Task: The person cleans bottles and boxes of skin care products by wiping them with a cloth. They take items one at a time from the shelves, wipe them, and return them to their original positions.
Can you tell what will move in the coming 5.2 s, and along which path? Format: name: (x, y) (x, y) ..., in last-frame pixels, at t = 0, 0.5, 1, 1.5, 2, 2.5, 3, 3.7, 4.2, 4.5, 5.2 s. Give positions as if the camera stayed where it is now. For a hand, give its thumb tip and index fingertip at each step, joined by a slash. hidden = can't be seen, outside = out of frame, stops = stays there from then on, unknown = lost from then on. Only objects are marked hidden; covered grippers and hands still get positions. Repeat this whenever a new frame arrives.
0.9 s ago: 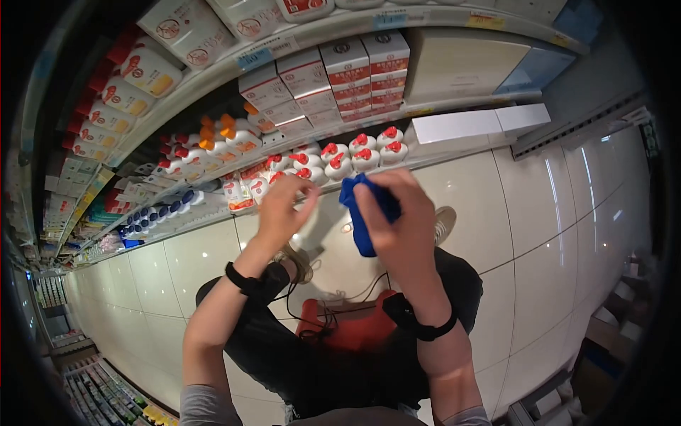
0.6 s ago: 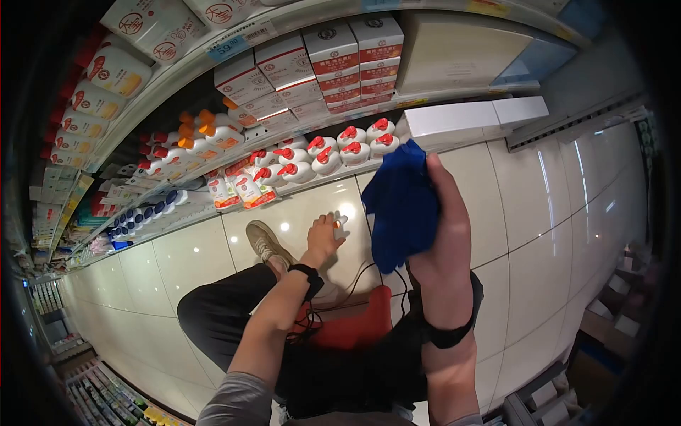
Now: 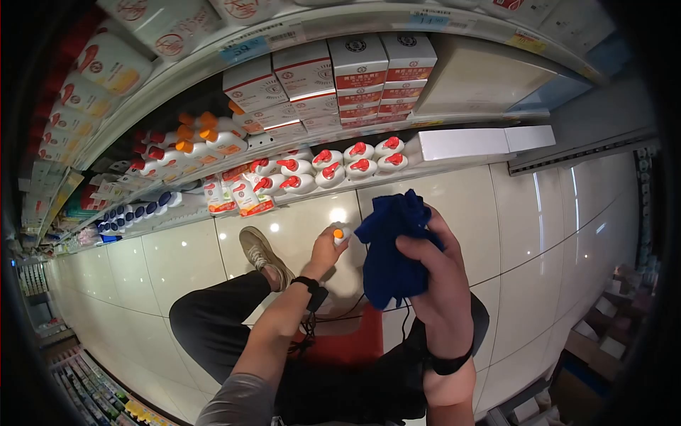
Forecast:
blue cloth: (395, 247) (198, 291) (198, 259) (205, 263) (214, 260) (242, 269) (256, 248) (262, 248) (257, 248) stops
white bottle with orange cap: (340, 236) (205, 240) (229, 217) (228, 232) (233, 244) (192, 200) (225, 142) (250, 132) stops
left hand: (350, 238)/(344, 228) (199, 241)/(209, 211) (185, 222)/(235, 198) (181, 215)/(225, 203) (190, 222)/(236, 203) (154, 196)/(179, 185) (229, 152)/(213, 130) (252, 140)/(231, 127) (247, 134)/(232, 119) (242, 137)/(228, 121) (240, 136)/(227, 121)
right hand: (401, 242)/(402, 205) (219, 299)/(176, 240) (210, 277)/(183, 253) (206, 260)/(193, 236) (220, 264)/(201, 235) (240, 264)/(230, 242) (251, 249)/(246, 219) (264, 257)/(256, 228) (259, 258)/(252, 228) (259, 255)/(253, 226) (258, 263)/(253, 232)

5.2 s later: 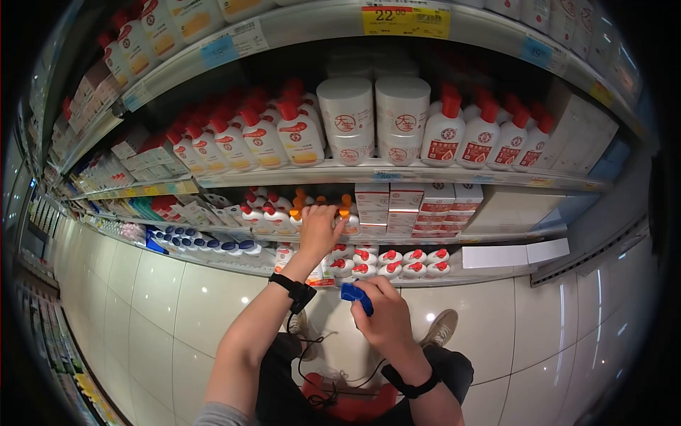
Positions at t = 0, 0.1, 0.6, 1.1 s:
blue cloth: (356, 296) (355, 296) (357, 302) (349, 403)
left hand: (345, 222)/(338, 208) (346, 223)/(338, 207) (331, 341)/(330, 318) (159, 406)/(150, 393)
right hand: (356, 305)/(357, 285) (355, 304)/(355, 286) (354, 299)/(355, 283) (336, 393)/(335, 377)

